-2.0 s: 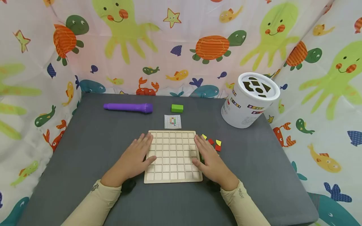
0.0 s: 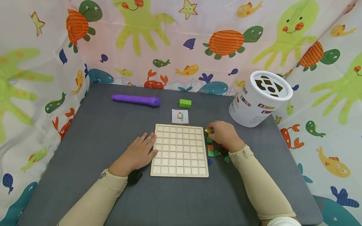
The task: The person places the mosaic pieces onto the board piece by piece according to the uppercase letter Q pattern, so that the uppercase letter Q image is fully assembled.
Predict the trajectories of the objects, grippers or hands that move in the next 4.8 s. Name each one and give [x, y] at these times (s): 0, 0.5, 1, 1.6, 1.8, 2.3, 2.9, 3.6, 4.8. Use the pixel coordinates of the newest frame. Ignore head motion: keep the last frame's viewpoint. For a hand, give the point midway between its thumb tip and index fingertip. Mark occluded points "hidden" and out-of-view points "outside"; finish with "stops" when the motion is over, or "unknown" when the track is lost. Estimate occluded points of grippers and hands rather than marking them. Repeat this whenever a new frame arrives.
yellow quarter-circle tile: [208, 131] [183, 131] [173, 135] stops
red square tile: [218, 138] [218, 138] [218, 138] [218, 138] [218, 138] [218, 138] [217, 138] [219, 136] [180, 133]
right hand: [209, 132] [185, 132] [175, 135] [177, 136] [185, 134] [219, 136] [217, 139] [218, 137] [181, 136]

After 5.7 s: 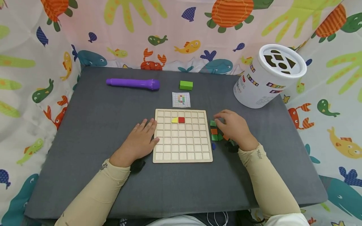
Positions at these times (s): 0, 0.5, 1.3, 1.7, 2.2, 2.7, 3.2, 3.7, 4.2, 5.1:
yellow quarter-circle tile: [230, 123] [230, 123] [231, 123] [226, 123] [206, 124] [203, 125] [196, 125] [195, 123] [188, 120] [188, 120]
right hand: [215, 120] [233, 123] [230, 124] [227, 123] [205, 126] [204, 125] [197, 124] [196, 125] [189, 122] [225, 136]

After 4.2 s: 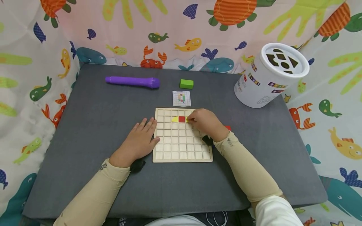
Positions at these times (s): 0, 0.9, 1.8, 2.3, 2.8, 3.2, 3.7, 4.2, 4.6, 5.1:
orange square tile: hidden [227, 135] [177, 129] [175, 126] stops
orange square tile: [215, 131] [215, 131] [215, 131] [215, 131] [215, 131] [217, 130] [217, 133] [189, 138] [175, 133] [175, 132]
right hand: [189, 122] [226, 136] [179, 130] [179, 126] [222, 126] [219, 132] [219, 134] [190, 138] [176, 135] [180, 136]

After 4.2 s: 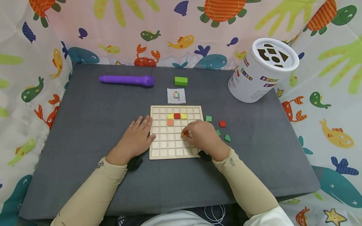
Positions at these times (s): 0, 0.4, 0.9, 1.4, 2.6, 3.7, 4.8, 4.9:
orange square tile: [184, 134] [170, 130] stops
green square tile: [209, 118] [209, 118] [209, 118] [209, 118] [195, 120] [184, 122] stops
right hand: [186, 134] [172, 132] [176, 133] [220, 122] [196, 122] [211, 127] [210, 135] [211, 135]

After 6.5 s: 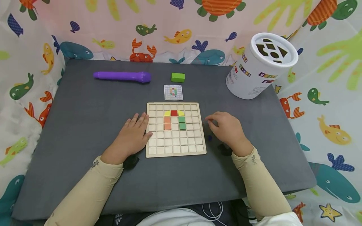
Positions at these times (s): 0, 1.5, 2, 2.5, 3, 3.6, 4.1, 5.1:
red square tile: hidden [187, 123] [175, 133] stops
green quarter-circle tile: [215, 130] [215, 130] [215, 130] [215, 130] [216, 130] [217, 130] [198, 133] [168, 134]
right hand: [208, 121] [187, 124] [177, 134] [177, 135] [201, 123] [217, 130] [198, 133] [172, 135]

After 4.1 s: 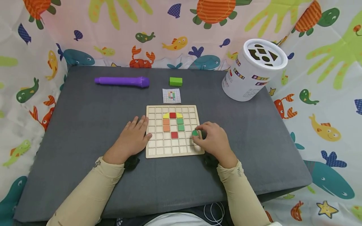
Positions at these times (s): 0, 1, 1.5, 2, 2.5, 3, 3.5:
green quarter-circle tile: [195, 133] [166, 135] stops
green quarter-circle tile: [221, 135] [221, 135] [221, 135] [221, 135] [222, 136] [217, 138] [187, 133]
right hand: [196, 133] [170, 136] [172, 138] [172, 137] [222, 132] [216, 138] [186, 134]

